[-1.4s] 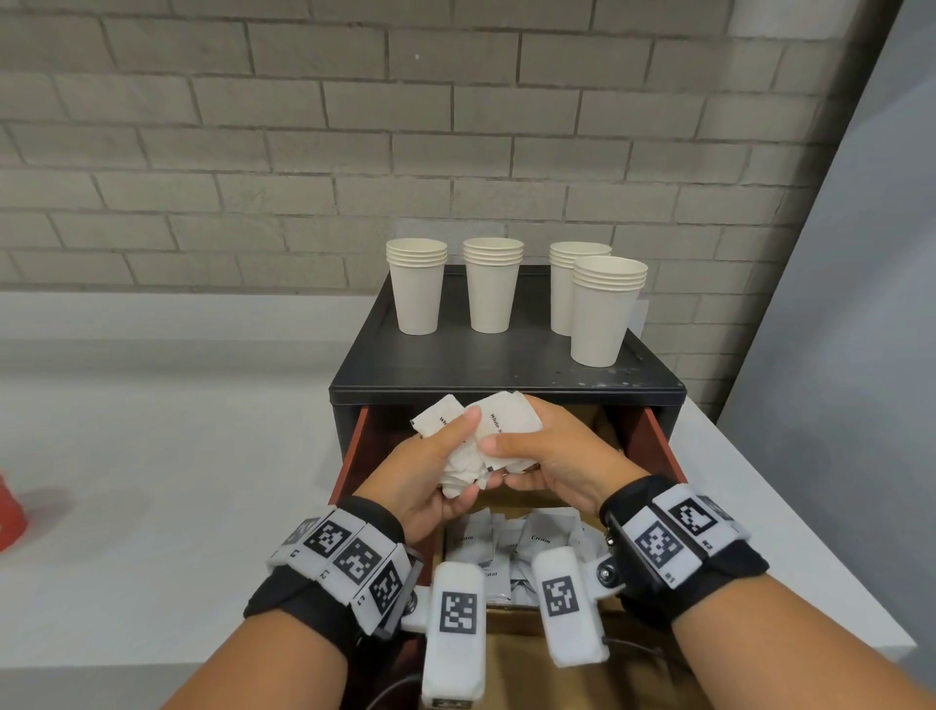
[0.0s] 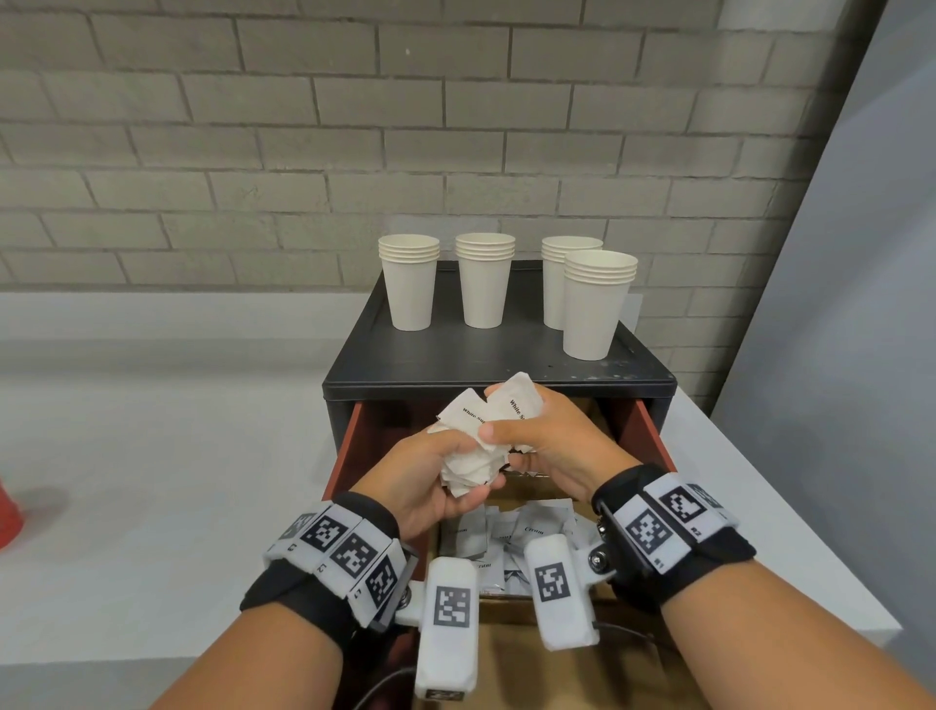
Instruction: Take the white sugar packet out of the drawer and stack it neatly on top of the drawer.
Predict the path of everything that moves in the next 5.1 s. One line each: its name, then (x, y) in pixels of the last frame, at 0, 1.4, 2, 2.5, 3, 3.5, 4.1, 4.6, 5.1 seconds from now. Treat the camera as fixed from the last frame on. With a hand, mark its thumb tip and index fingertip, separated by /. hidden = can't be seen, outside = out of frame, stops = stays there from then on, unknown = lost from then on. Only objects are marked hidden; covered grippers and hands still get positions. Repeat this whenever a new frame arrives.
bunch of white sugar packets: (483, 435) (470, 425) (477, 422) (471, 419) (474, 429) (474, 435) (470, 439) (472, 433) (470, 446)
left hand: (479, 444)/(489, 432) (435, 402)/(461, 406) (454, 421)/(461, 412) (459, 415)/(455, 396) (440, 402)/(459, 406) (445, 407)/(475, 410) (471, 402)/(487, 404) (454, 422)/(458, 417) (456, 422)/(494, 429)
right hand: (475, 431)/(479, 397) (485, 423)/(481, 393) (493, 412)/(497, 394) (505, 395)/(497, 387) (471, 435)/(477, 403) (465, 430)/(469, 398) (462, 443)/(455, 411) (491, 439)/(485, 394) (435, 485)/(438, 422)

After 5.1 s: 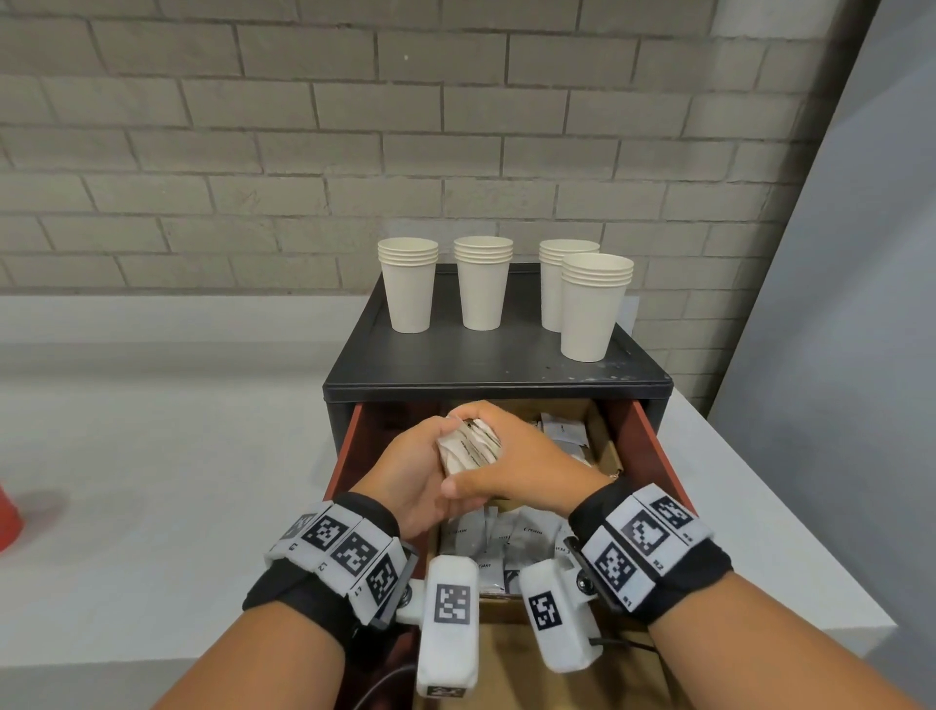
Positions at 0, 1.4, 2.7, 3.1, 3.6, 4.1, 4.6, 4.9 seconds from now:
left hand: (456, 423)/(493, 429) (470, 448)/(474, 416) (417, 394)/(451, 414) (429, 419)/(440, 422) (431, 420)/(442, 422) (437, 421)/(454, 420) (438, 412)/(463, 415) (441, 415)/(478, 420)
right hand: (435, 485)/(438, 423) (492, 450)/(483, 411) (495, 434)/(486, 396) (492, 429)/(489, 386) (487, 436)/(482, 392) (473, 431)/(473, 400) (455, 461)/(463, 412) (443, 470)/(456, 419)

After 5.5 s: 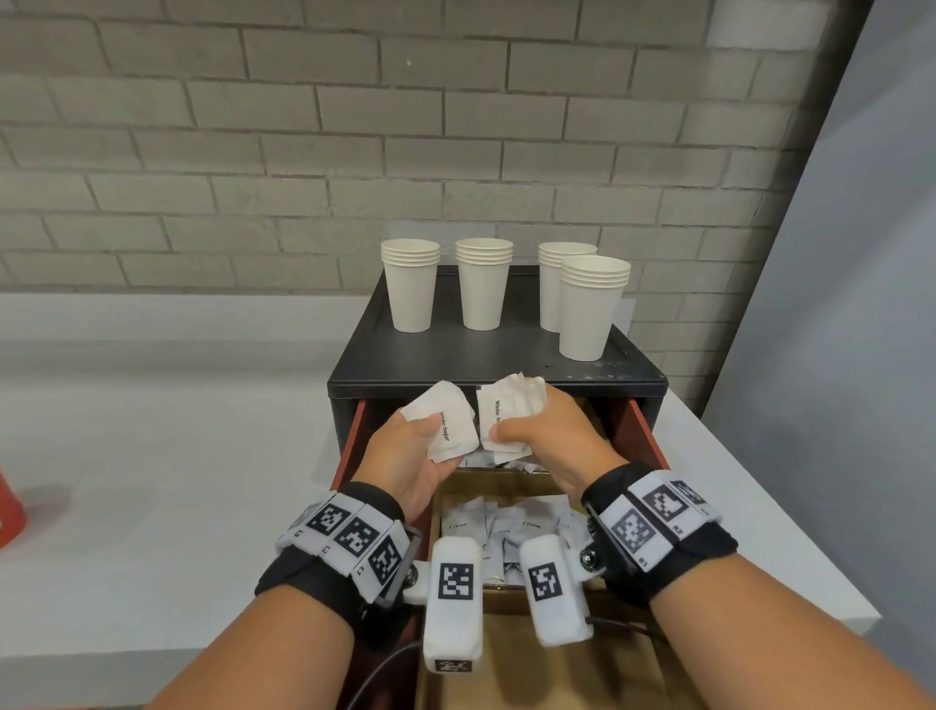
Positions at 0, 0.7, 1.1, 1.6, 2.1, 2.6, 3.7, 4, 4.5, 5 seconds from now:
bunch of white sugar packets: (475, 419) (476, 423) (473, 415) (488, 425) (490, 433) (496, 435) (504, 447) (504, 443) (505, 438) (514, 433)
left hand: (440, 421)/(442, 398) (472, 421)/(473, 390) (435, 405)/(445, 396) (467, 426)/(465, 400) (463, 419)/(472, 416) (462, 449)/(477, 461) (473, 442)/(482, 451) (465, 436)/(476, 433) (472, 450)/(476, 449) (470, 558)/(460, 558)
right hand: (484, 434)/(495, 397) (469, 423)/(471, 389) (468, 434)/(477, 391) (494, 428)/(484, 401) (482, 411)/(478, 404) (483, 457)/(478, 416) (499, 442)/(492, 417) (505, 436)/(499, 410) (492, 459)/(490, 414) (504, 449)/(504, 410)

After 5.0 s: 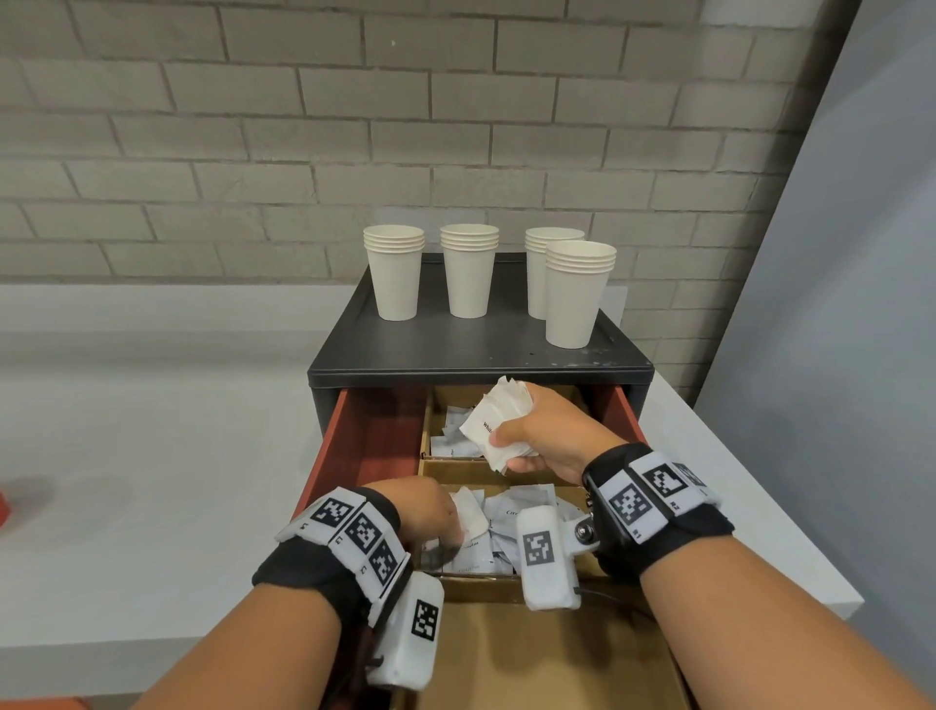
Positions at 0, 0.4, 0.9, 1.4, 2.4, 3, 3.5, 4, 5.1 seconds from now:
bunch of white sugar packets: (497, 422) (499, 423) (496, 426) (500, 429) (439, 434) (446, 432) (470, 430) (493, 548) (459, 637)
single white sugar packet: (467, 515) (459, 541) (464, 544) (478, 473) hidden hidden hidden hidden hidden
left hand: (453, 546)/(444, 547) (443, 523)/(459, 520) (450, 525)/(462, 518) (458, 466)/(462, 469) (424, 395)/(468, 413) (438, 394)/(469, 411) (442, 396)/(504, 430) (444, 439)/(429, 462) (439, 513)/(427, 517)
right hand: (486, 437)/(488, 398) (490, 439)/(489, 401) (486, 446)/(486, 407) (496, 447)/(490, 403) (415, 429)/(420, 401) (428, 471)/(449, 420) (440, 467)/(458, 432) (487, 606)/(487, 559) (444, 631)/(471, 559)

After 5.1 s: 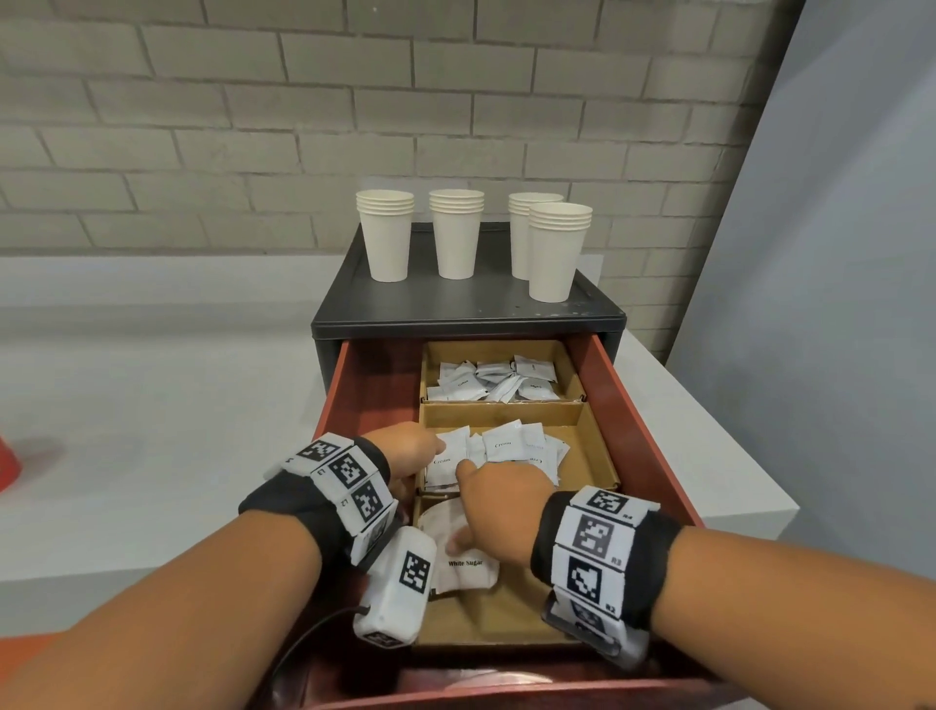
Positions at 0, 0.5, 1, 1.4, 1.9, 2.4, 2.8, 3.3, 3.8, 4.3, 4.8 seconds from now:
bunch of white sugar packets: (459, 549) (465, 568) (467, 572) (469, 572) (462, 570) stops
bunch of glossy grey-white sachets: (494, 381) (494, 381) (494, 381) (494, 381) (494, 381) (494, 381) (494, 381) (494, 381) (494, 381) (449, 388) (475, 399)
left hand: (438, 447)/(425, 455) (440, 446)/(433, 468) (442, 446)/(436, 462) (445, 445)/(433, 457) (441, 448)/(430, 461) (441, 449)/(432, 464) (438, 445)/(429, 460) (444, 408)/(438, 416) (433, 388)/(429, 399) (434, 363)/(427, 389) (432, 364)/(423, 389)
right hand: (447, 539)/(468, 483) (468, 523)/(436, 488) (474, 508)/(480, 512) (473, 486)/(483, 480) (524, 578)/(504, 578) (515, 541)/(500, 527) (525, 530)/(521, 528) (491, 479)/(489, 487) (498, 483)/(494, 506) (440, 409)/(431, 390) (474, 419)/(472, 387)

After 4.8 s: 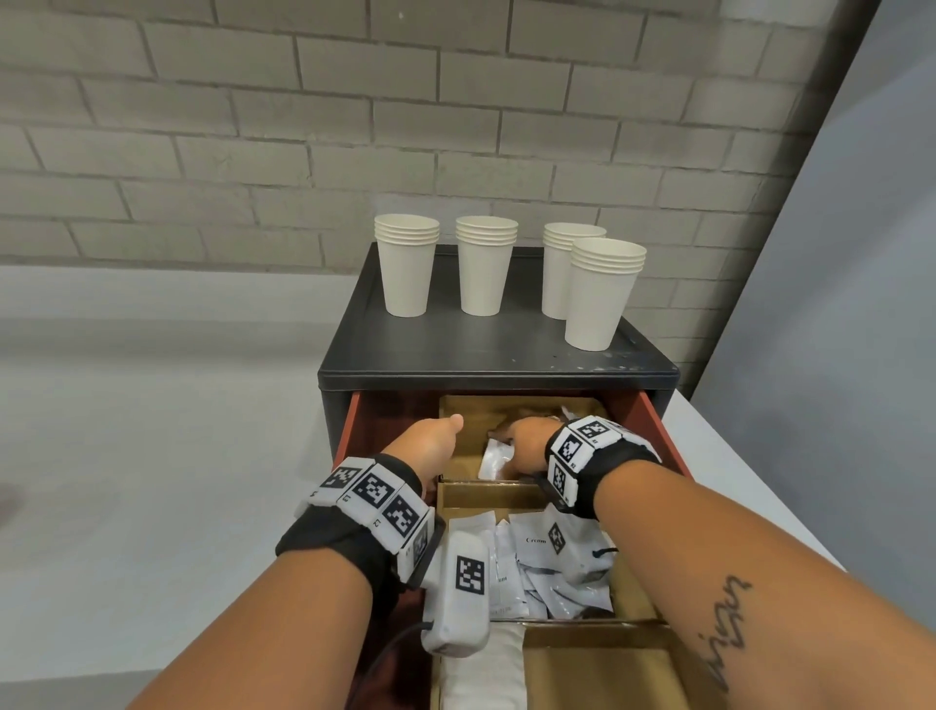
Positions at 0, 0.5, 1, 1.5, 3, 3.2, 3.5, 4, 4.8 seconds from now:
bunch of glossy grey-white sachets: (500, 457) (520, 452) (550, 439) (589, 421) (519, 468) (520, 460) (513, 446) (507, 450) (498, 412)
left hand: (455, 418)/(441, 441) (462, 420)/(443, 441) (465, 419)/(443, 440) (465, 420)/(443, 442) (501, 418)/(509, 436) (494, 430)/(501, 431) (472, 426)/(468, 419) (511, 395)/(541, 428) (512, 403)/(513, 390)
right hand: (498, 480)/(495, 437) (481, 466)/(516, 420) (516, 472)/(530, 445) (553, 460)/(558, 442) (501, 452)/(503, 441) (499, 450)/(490, 418) (517, 412)/(513, 393) (507, 385)/(503, 391) (491, 403)/(478, 386)

